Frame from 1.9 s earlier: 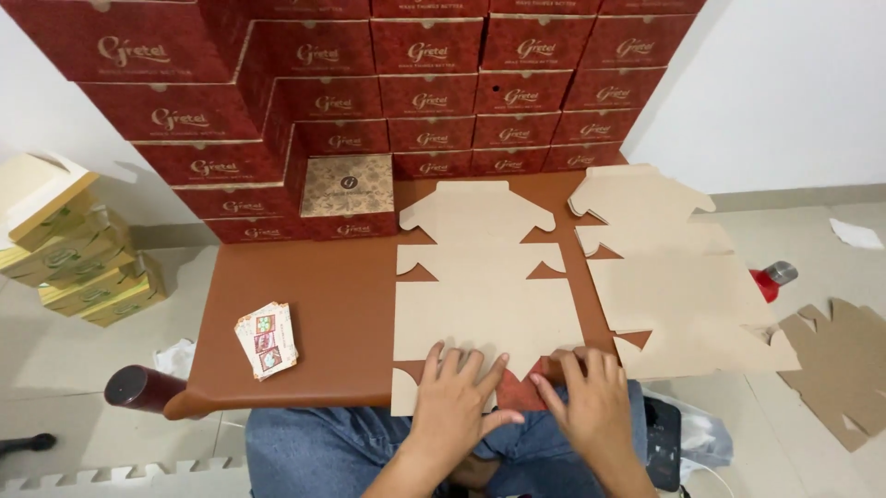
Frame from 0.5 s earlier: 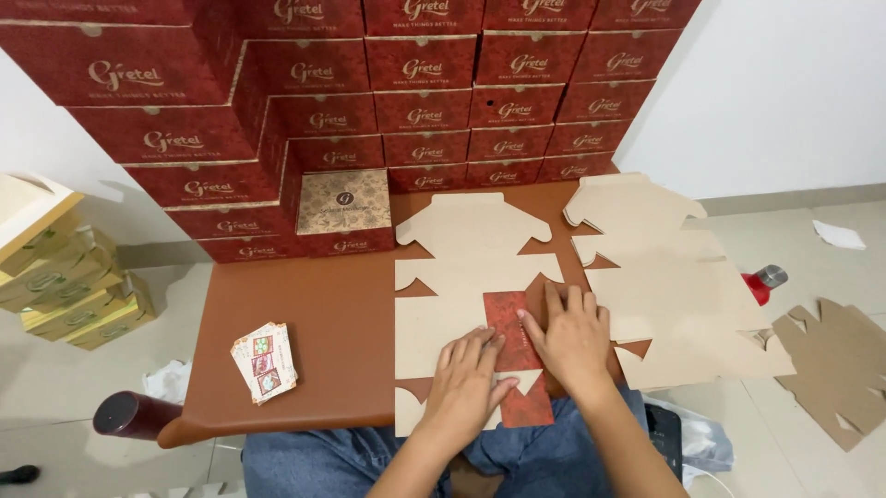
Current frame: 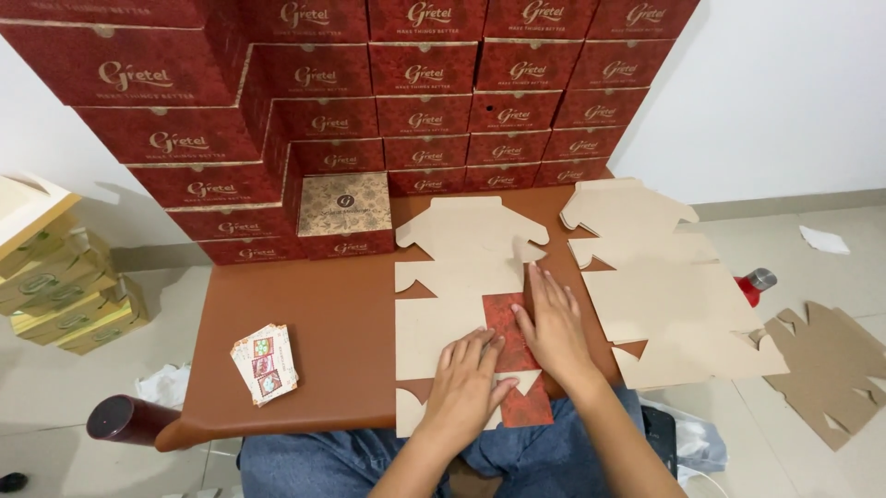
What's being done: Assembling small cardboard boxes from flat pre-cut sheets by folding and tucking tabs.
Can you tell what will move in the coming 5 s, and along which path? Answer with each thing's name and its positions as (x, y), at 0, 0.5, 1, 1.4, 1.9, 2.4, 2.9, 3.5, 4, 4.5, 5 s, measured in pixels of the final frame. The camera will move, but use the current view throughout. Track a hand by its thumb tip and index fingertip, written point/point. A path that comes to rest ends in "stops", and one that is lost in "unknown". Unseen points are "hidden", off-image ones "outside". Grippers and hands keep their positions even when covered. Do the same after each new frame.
red and tan folding cardboard box: (471, 313) (471, 312) (469, 312) (468, 311) (466, 311) (462, 316) (463, 316) (470, 314) (477, 314) (487, 310) (502, 305)
left hand: (516, 379)/(498, 337) (517, 379)/(501, 337) (518, 378)/(501, 338) (515, 380)/(501, 339) (516, 381)/(499, 340) (516, 382)/(498, 346) (412, 460)/(407, 461) (466, 444)/(470, 411) (458, 419)/(434, 374) (475, 376)/(479, 358) (461, 325)/(430, 292)
right hand: (516, 308)/(535, 265) (511, 272)/(518, 253) (511, 279)/(511, 246) (475, 220)/(495, 200) (487, 275)/(502, 242) (514, 441)/(526, 370) (534, 430)/(526, 376) (490, 439)/(481, 392) (514, 427)/(492, 394) (493, 419)/(496, 366) (501, 387)/(503, 334)

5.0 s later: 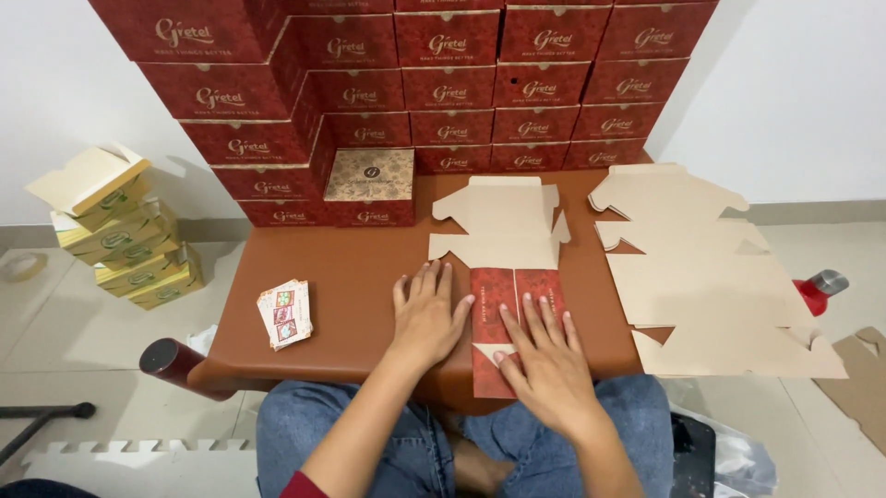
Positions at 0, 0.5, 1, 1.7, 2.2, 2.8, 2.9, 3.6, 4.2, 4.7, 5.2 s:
red and tan folding cardboard box: (509, 279) (506, 287) (510, 287) (517, 304) (504, 335) (479, 317) (477, 317) (476, 305) (468, 302) (465, 301) (453, 301)
left hand: (468, 297)/(442, 266) (479, 285)/(465, 255) (502, 267)/(482, 231) (480, 239)/(469, 210) (452, 309)/(413, 279) (393, 339)/(355, 317) (392, 342)/(353, 320) (394, 336)/(353, 319) (498, 345)/(509, 315) (498, 339)/(517, 323) (518, 343)/(522, 335)
right hand: (501, 357)/(507, 306) (501, 364)/(504, 313) (502, 363)/(505, 314) (531, 384)/(522, 337) (569, 463)/(582, 381) (610, 408)/(653, 353) (620, 408)/(655, 359) (592, 334)/(605, 335) (599, 357)/(582, 339) (567, 334)/(562, 328) (564, 333)/(542, 329)

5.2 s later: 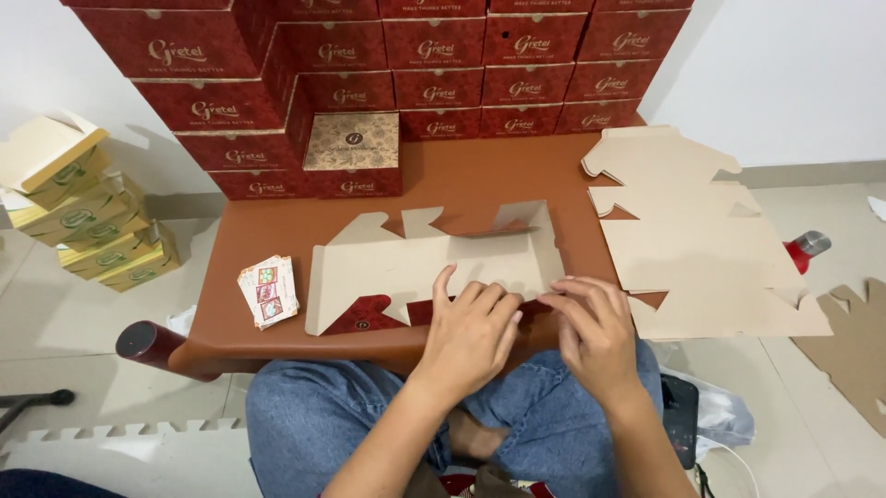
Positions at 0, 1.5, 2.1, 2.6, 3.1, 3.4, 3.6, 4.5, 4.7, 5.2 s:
red and tan folding cardboard box: (446, 270) (469, 252) (477, 253) (481, 253) (482, 248) (480, 246) (479, 245) (477, 248) (479, 248) (472, 248)
left hand: (514, 312)/(519, 303) (469, 360)/(468, 350) (453, 340)/(447, 336) (456, 338)/(449, 335) (475, 332)/(466, 312) (463, 326)/(461, 308) (457, 324)/(458, 304) (453, 308)/(447, 308) stops
right hand: (562, 300)/(540, 296) (498, 294)/(468, 281) (494, 298)/(493, 298) (498, 312)/(498, 312) (508, 310)/(497, 307) (527, 300)/(511, 275) (557, 276)/(565, 246) (518, 283)/(514, 281) (505, 282)/(499, 279) (489, 290)/(477, 290)

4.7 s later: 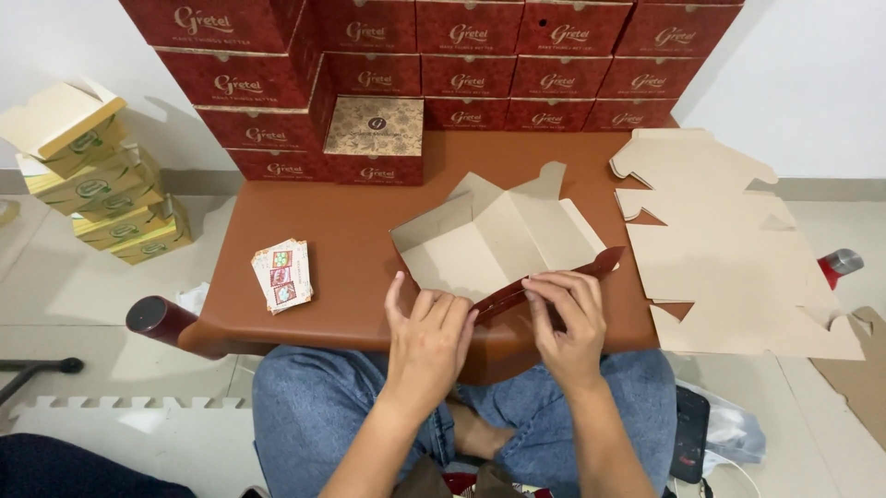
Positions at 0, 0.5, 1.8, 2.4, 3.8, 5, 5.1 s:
red and tan folding cardboard box: (504, 249) (499, 249) (506, 258) (524, 249) (522, 249) (512, 245) (512, 245)
left hand: (474, 309)/(468, 310) (473, 310)/(468, 311) (442, 336)/(452, 314) (472, 321)/(490, 291) (481, 292)/(489, 284) (475, 304)/(506, 295) (465, 307)/(500, 288)
right hand: (528, 286)/(522, 283) (512, 294)/(500, 293) (574, 268)/(555, 259) (536, 337)/(528, 310) (536, 321)/(524, 301) (510, 324)/(512, 310) (502, 326)/(508, 306)

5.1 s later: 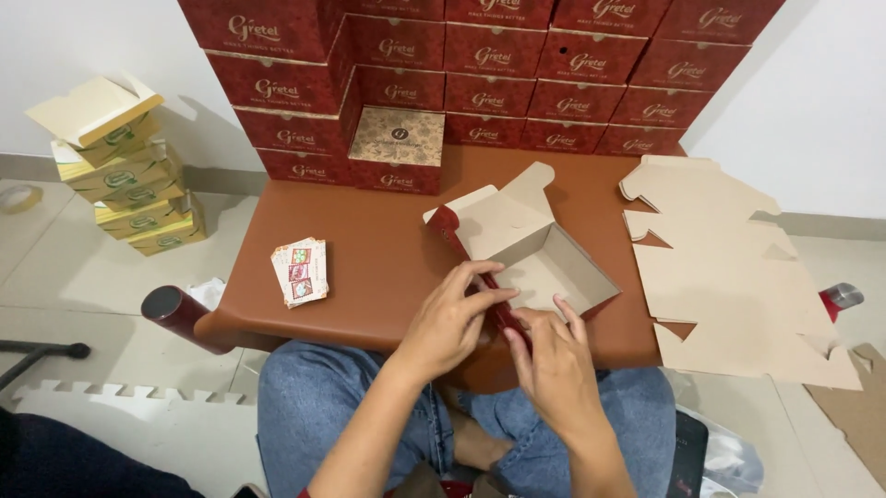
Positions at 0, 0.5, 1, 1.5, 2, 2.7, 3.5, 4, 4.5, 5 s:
small printed picture card: (300, 271) (300, 271) (300, 271) (300, 271) (306, 256) (304, 259) (339, 299) (503, 261) (516, 267) (515, 269)
left hand: (476, 312)/(510, 295) (493, 315)/(489, 312) (465, 319)/(461, 286) (291, 292)/(258, 260) (288, 262)/(298, 243) (307, 273)/(284, 239) (307, 323)/(318, 332) (475, 262)/(471, 243) (492, 250)/(500, 254) (489, 251)/(494, 258)
right hand: (511, 332)/(518, 313) (596, 326)/(590, 302) (574, 319)/(573, 294) (322, 303)/(314, 256) (316, 289)/(312, 263) (330, 280)/(317, 272) (362, 327)/(345, 295) (538, 271)/(532, 264) (543, 269)/(538, 266) (539, 261)/(538, 264)

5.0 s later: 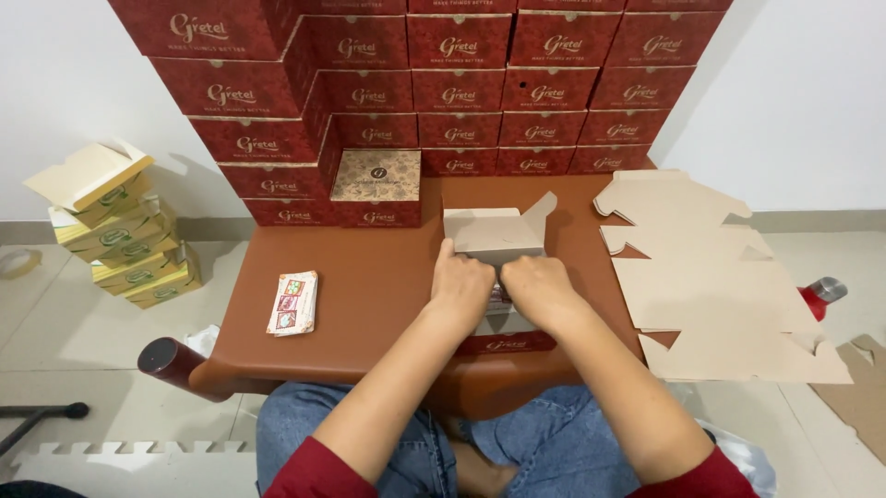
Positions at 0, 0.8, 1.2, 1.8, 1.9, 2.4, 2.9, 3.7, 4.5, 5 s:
red and tan folding cardboard box: (497, 277) (504, 264) (489, 295) (488, 320) (488, 321) (489, 318) (488, 316) (490, 316) (484, 315) (485, 309)
small printed picture card: (498, 295) (504, 297) (481, 310) (481, 310) (481, 310) (481, 310) (481, 310) (481, 310) hidden hidden
left hand: (472, 279)/(477, 286) (471, 292)/(477, 297) (458, 283)/(443, 272) (420, 308)/(415, 279) (423, 312)/(417, 279) (427, 317)/(423, 284) (430, 319)/(425, 286) (426, 316)/(427, 289) (429, 328)/(420, 284) (425, 331)/(433, 308)
right hand: (521, 286)/(520, 289) (574, 215)/(578, 195) (570, 294)/(572, 267) (554, 307)/(556, 281) (552, 309)/(555, 281) (541, 316)/(549, 286) (547, 317)/(557, 289) (543, 312)/(552, 284) (554, 324)/(549, 280) (560, 323)/(549, 295)

